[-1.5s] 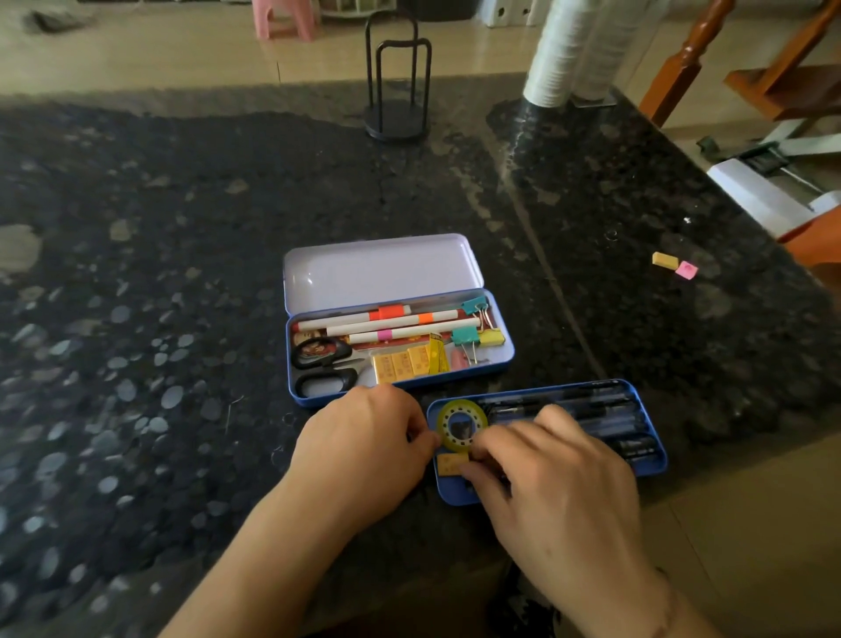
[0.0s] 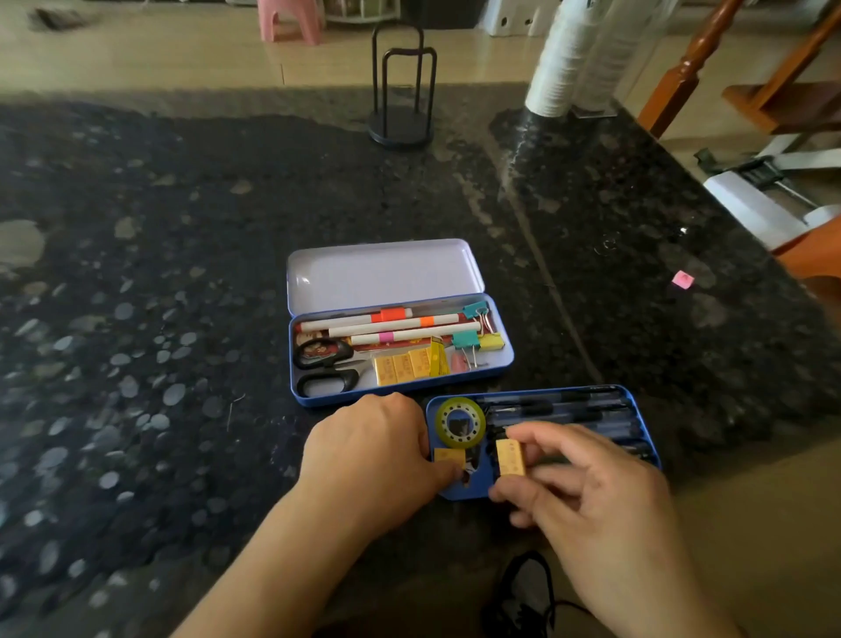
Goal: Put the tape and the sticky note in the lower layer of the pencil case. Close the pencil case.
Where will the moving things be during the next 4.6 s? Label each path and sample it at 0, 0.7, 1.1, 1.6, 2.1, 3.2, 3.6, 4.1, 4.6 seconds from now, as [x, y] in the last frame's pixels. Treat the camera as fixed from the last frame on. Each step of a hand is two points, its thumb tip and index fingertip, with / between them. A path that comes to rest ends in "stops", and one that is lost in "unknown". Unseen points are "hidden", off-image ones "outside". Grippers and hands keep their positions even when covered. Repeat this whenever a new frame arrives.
yellow eraser: [449, 458] [452, 459] [450, 459] [453, 460] [453, 460] [453, 460] [440, 438] [315, 361] [313, 365]
yellow eraser: [510, 458] [482, 469] [480, 472] [480, 472] [480, 472] [480, 472] [467, 450] [338, 366] [340, 373]
pink eraser: [682, 279] [682, 279] [682, 279] [668, 278] [455, 486] [454, 483] [438, 463] [312, 379] [313, 384]
blue tray with pens and tape: [543, 441] [543, 441] [543, 441] [543, 441] [543, 441] [545, 440] [544, 414] [402, 338] [401, 340]
left hand: [471, 460]/[422, 443] [463, 452]/[424, 447] [467, 452]/[420, 450] [439, 422]/[422, 438] [439, 426]/[427, 435] [439, 436]/[423, 454] [419, 409]/[404, 439] [285, 333]/[281, 358] [284, 302]/[280, 354]
right hand: [492, 493]/[493, 445] [485, 488]/[493, 458] [548, 415]/[550, 401] [677, 290]/[667, 283] [466, 519]/[450, 472] [642, 422]/[633, 426] [648, 394]/[642, 372] [499, 311]/[493, 311] [493, 281]/[480, 287]

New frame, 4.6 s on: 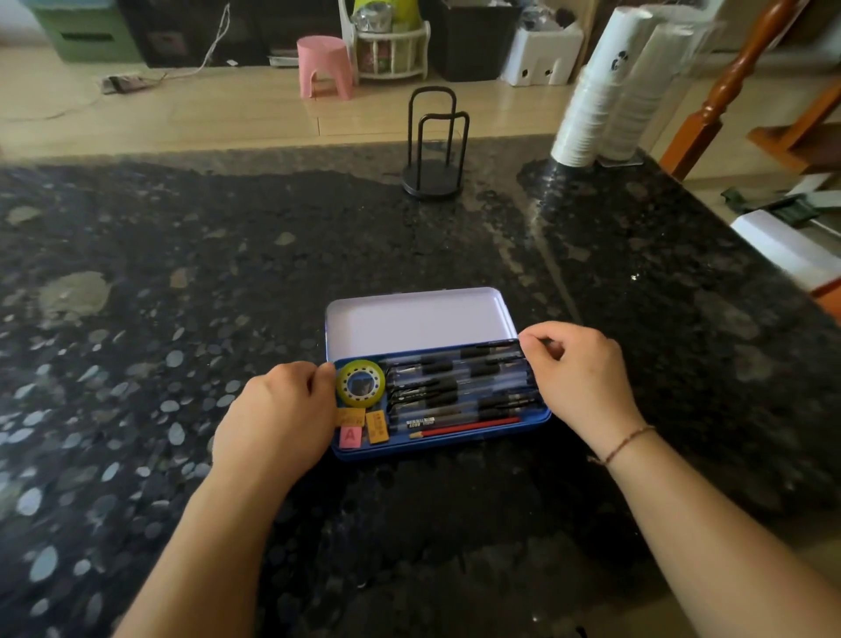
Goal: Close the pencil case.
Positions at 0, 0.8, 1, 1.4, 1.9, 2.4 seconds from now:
blue tin pencil case with hinged lid: [431, 368] [431, 368] [431, 368] [434, 366] [434, 396] [436, 396]
left hand: [326, 354]/[320, 405] [327, 357]/[323, 398] [328, 360]/[322, 398] [317, 324]/[337, 347] [348, 375]/[341, 365] [396, 415]/[326, 354]
right hand: [527, 334]/[514, 339] [526, 337]/[515, 343] [523, 336]/[512, 342] [529, 305]/[519, 328] [529, 365]/[525, 370] [521, 387]/[514, 353]

